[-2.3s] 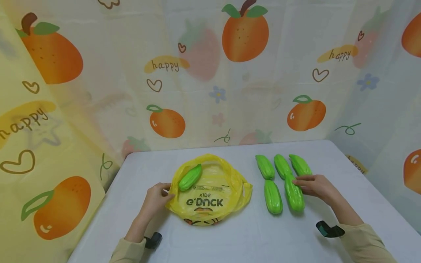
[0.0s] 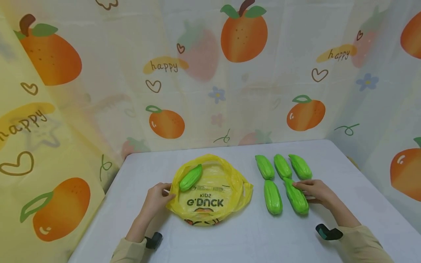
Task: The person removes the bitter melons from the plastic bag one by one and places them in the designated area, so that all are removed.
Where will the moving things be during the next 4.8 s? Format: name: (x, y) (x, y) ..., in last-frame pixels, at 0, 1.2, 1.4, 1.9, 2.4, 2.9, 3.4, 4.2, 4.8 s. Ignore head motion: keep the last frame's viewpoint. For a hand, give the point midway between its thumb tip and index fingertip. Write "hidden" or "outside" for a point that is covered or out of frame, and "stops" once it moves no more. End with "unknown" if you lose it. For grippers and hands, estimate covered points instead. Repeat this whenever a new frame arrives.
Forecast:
right hand: (291, 184) (293, 171) (286, 165) (263, 160) (242, 158) (224, 159) (212, 164) (201, 168) (195, 169)

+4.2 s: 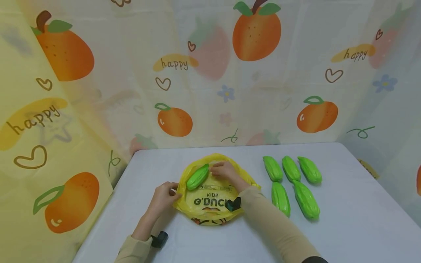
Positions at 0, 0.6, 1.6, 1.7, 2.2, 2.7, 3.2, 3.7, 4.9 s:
green bitter melon: (198, 178) (197, 178) (196, 180) (196, 180) (196, 180) (200, 182) (204, 185) (204, 185) (221, 181)
right hand: (208, 167) (202, 168) (199, 171) (199, 171) (199, 171) (201, 174) (204, 177) (206, 176) (220, 170)

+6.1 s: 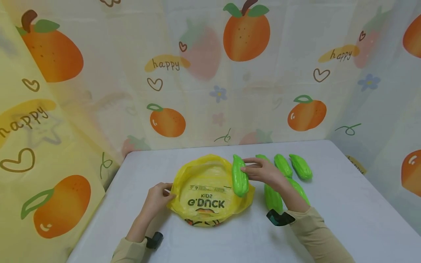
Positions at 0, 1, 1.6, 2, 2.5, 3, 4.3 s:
green bitter melon: (239, 176) (265, 175) (282, 176) (291, 177) (303, 179) (313, 184) (319, 198)
right hand: (237, 165) (263, 163) (280, 164) (289, 165) (301, 167) (310, 174) (314, 186)

